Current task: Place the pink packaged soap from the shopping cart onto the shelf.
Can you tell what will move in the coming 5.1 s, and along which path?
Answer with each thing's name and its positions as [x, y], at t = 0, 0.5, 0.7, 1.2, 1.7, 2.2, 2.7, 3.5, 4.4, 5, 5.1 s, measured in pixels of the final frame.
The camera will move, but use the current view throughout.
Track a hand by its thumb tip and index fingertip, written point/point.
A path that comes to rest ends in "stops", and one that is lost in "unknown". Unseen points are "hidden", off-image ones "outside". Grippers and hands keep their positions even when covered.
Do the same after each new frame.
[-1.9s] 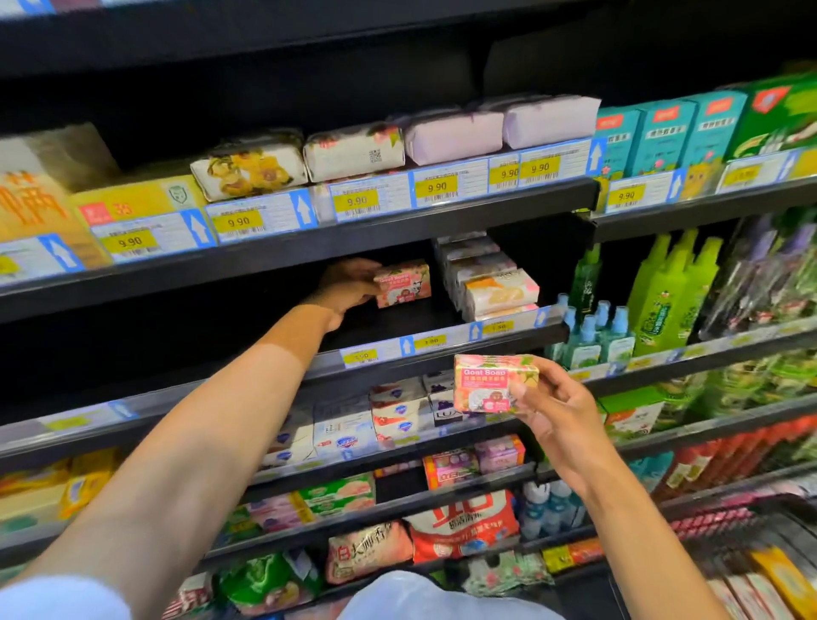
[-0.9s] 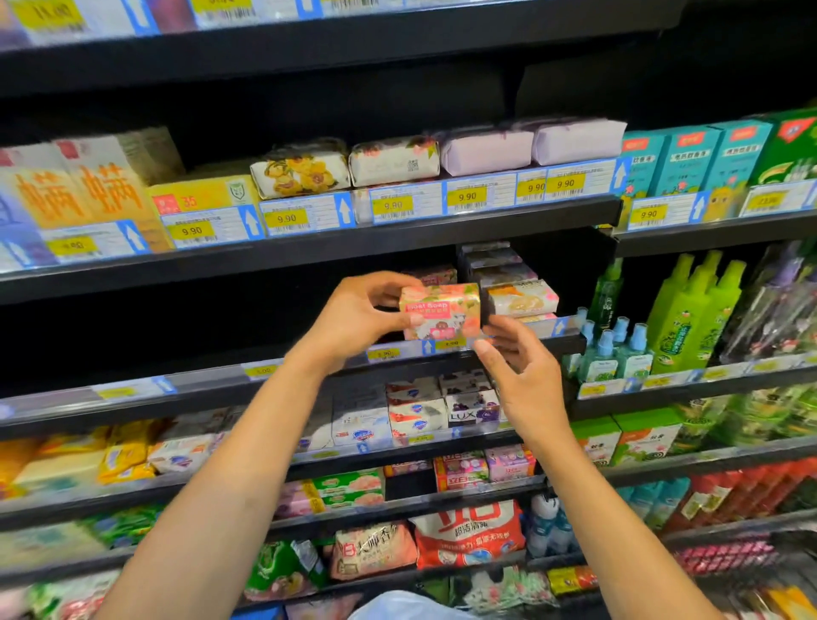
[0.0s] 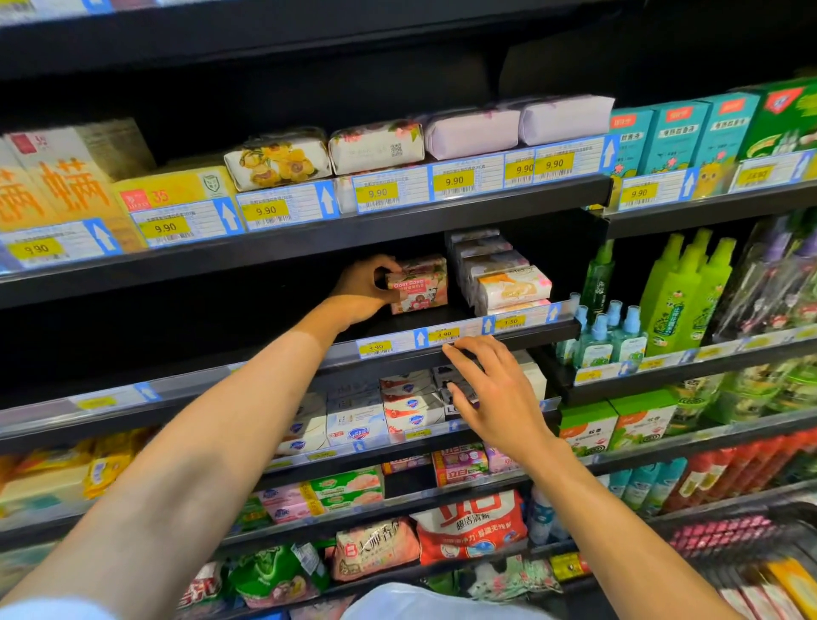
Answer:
pink packaged soap bar: [417, 289] [420, 283] [421, 281] [423, 261] stops
pink packaged soap bar: hidden hidden hidden hidden hidden outside outside outside [577, 448] [431, 289] [429, 288]
pink packaged soap bar: hidden hidden hidden hidden hidden outside outside outside [718, 530] [545, 389] [541, 379]
left hand: [397, 299]/[399, 276] [404, 292]/[404, 263] [406, 291]/[404, 258] [428, 378]/[432, 342] outside/[690, 605] outside outside outside [563, 468]/[558, 440] [414, 304]/[409, 279] [411, 299]/[403, 276]
right hand: [454, 384]/[452, 345] [455, 384]/[452, 344] [459, 383]/[452, 345] [512, 439]/[520, 386] outside outside outside outside [736, 549]/[736, 527] [559, 396]/[564, 377] [554, 387]/[559, 368]

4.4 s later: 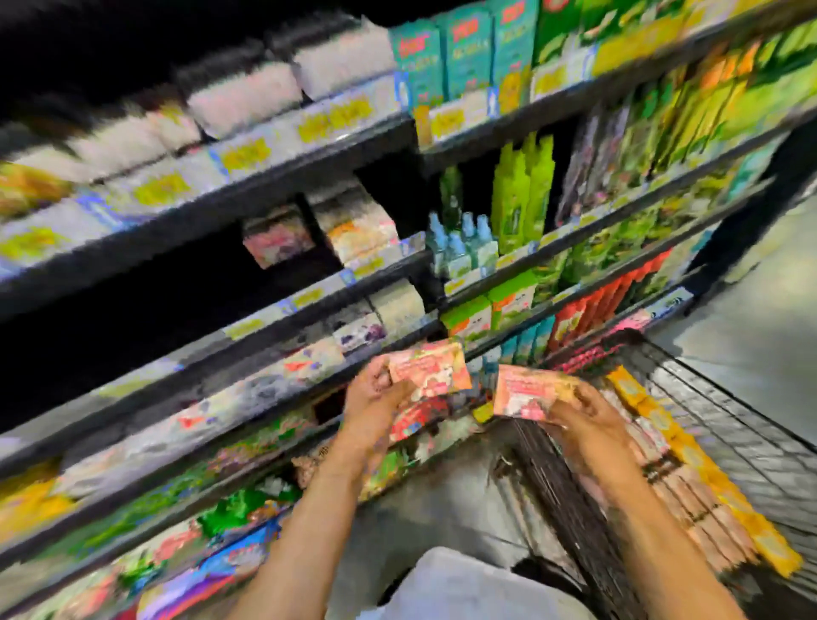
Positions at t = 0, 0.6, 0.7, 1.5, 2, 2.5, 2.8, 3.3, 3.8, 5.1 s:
pink packaged soap bar: [429, 371] [277, 263] [280, 256] [287, 252] [284, 233] stops
pink packaged soap bar: [534, 394] [395, 332] [392, 323] [377, 303] [343, 300] [269, 265] [278, 265] [285, 262] [272, 243] [272, 243]
left hand: [420, 389]/[416, 366] [260, 284]/[247, 259] [261, 273]/[247, 249] [269, 267]/[250, 247] [264, 261]/[261, 244] [258, 277]/[242, 253] [269, 270]/[256, 246] [274, 269]/[258, 254] [271, 282]/[271, 251] [668, 511]/[680, 495]
right hand: [541, 405]/[543, 389] [404, 338]/[409, 318] [401, 329]/[405, 310] [384, 308]/[388, 287] [351, 304]/[363, 269] [324, 317]/[331, 280] [332, 335]/[330, 296] [336, 327]/[332, 296] [364, 345]/[354, 304] [717, 578]/[745, 567]

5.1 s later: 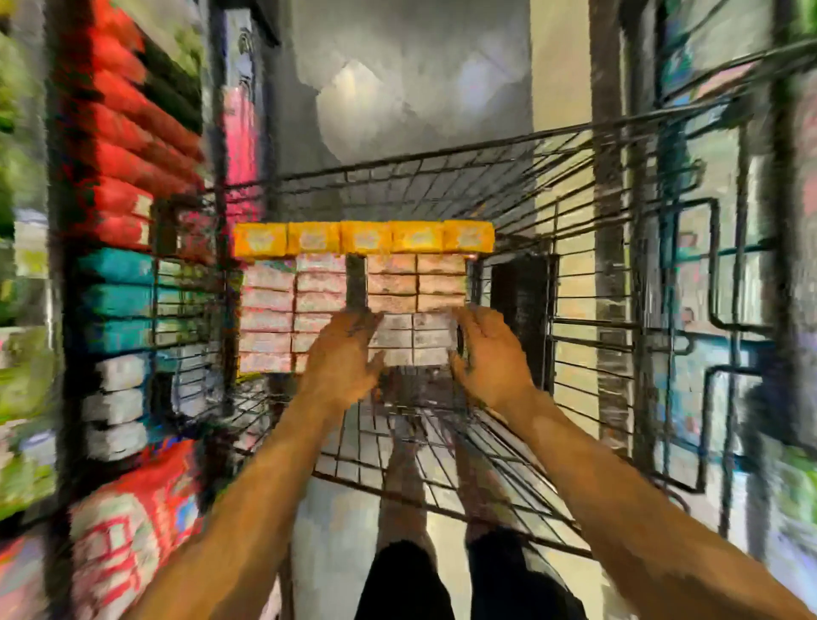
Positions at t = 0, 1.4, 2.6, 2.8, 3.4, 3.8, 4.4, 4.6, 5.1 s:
pink packaged soap bar: [392, 303] [252, 435] hidden hidden hidden hidden hidden hidden hidden
pink packaged soap bar: [440, 303] [368, 382] hidden hidden hidden hidden hidden hidden hidden
left hand: [379, 357]/[375, 322] [255, 460]/[228, 430] unknown
right hand: [454, 356]/[462, 316] [380, 393]/[375, 365] unknown

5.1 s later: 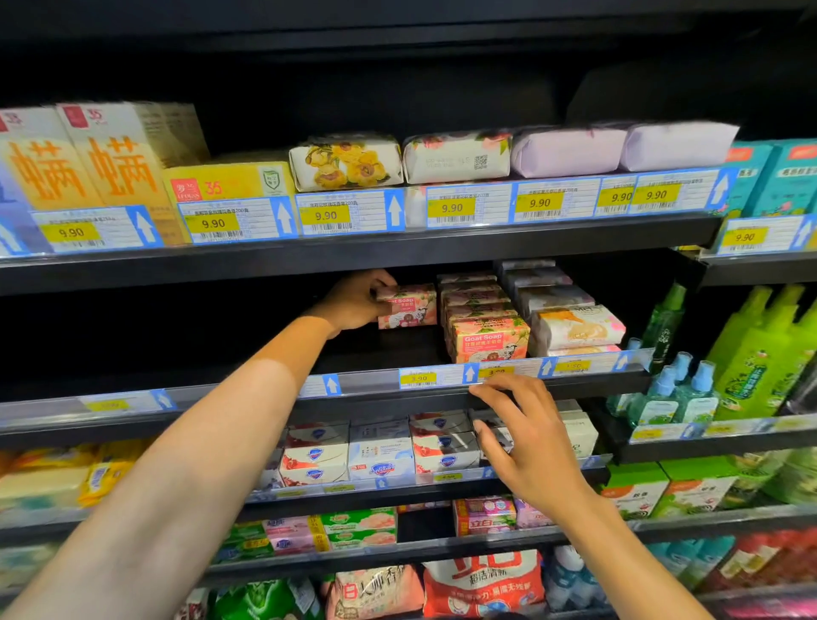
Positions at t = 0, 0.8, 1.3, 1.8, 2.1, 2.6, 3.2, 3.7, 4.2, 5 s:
left hand: [393, 311]/[396, 290] [459, 288]/[463, 268] [460, 295]/[469, 279] [469, 292]/[473, 276] [483, 339]/[496, 297] outside/[778, 590] outside outside outside outside
right hand: [481, 421]/[477, 388] [481, 425]/[478, 389] [479, 424]/[478, 389] [482, 431]/[479, 390] [534, 460]/[539, 405] outside outside outside outside outside

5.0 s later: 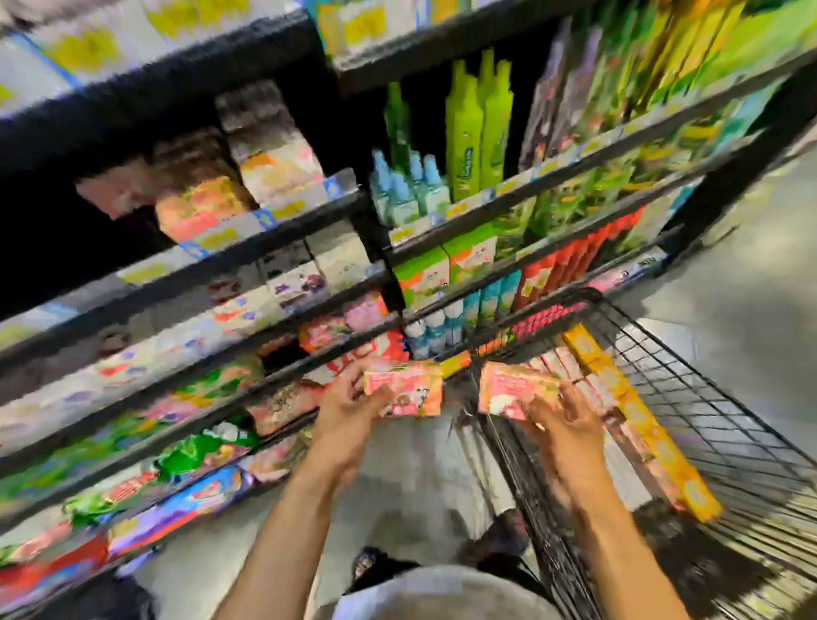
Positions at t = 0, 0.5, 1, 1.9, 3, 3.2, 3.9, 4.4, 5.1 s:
pink packaged soap bar: [403, 389] [52, 386] [93, 215] [133, 193] [46, 200] stops
pink packaged soap bar: [518, 391] [256, 385] [238, 298] [225, 279] [82, 226] [116, 228] [135, 212] [125, 212] [125, 212]
left hand: [400, 387]/[394, 368] [38, 402]/[25, 372] [80, 241]/[55, 204] [116, 209]/[89, 161] [63, 237]/[37, 203] [101, 235]/[82, 207] [119, 226]/[93, 181] [87, 254]/[72, 226] [413, 483]/[426, 438]
right hand: [519, 399]/[532, 382] [237, 402]/[269, 364] [237, 309]/[247, 280] [226, 287]/[234, 256] [174, 289]/[175, 256] [201, 304]/[190, 269] [212, 302]/[194, 267] [216, 322]/[203, 280] [481, 522]/[523, 484]

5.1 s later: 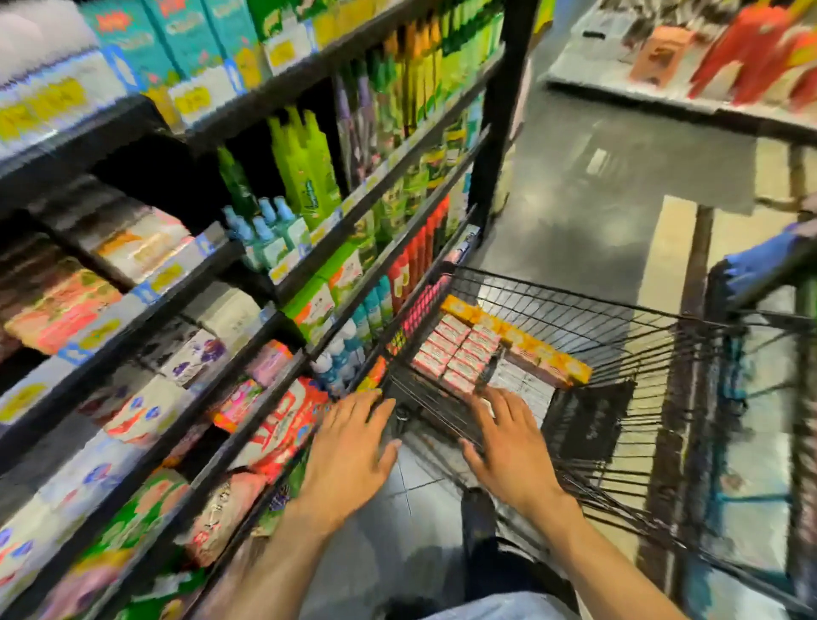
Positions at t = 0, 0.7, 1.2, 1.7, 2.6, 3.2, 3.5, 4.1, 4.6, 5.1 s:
pink packaged soap bar: hidden [535, 349] [535, 349] [519, 338] [247, 455] outside outside outside outside hidden
pink packaged soap bar: hidden [550, 370] [550, 370] [570, 356] [378, 375] [199, 418] [175, 385] [135, 378] [97, 378] outside
left hand: [397, 444]/[388, 407] [534, 364]/[531, 345] [514, 363]/[521, 351] [513, 345]/[511, 329] [234, 466]/[222, 447] outside outside outside outside outside
right hand: [460, 444]/[472, 399] [581, 384]/[595, 370] [553, 387]/[558, 372] [566, 358]/[570, 356] [380, 371]/[380, 362] [195, 412]/[198, 400] [168, 378]/[173, 360] [130, 370]/[139, 356] [90, 372]/[101, 344] [28, 383]/[16, 339]

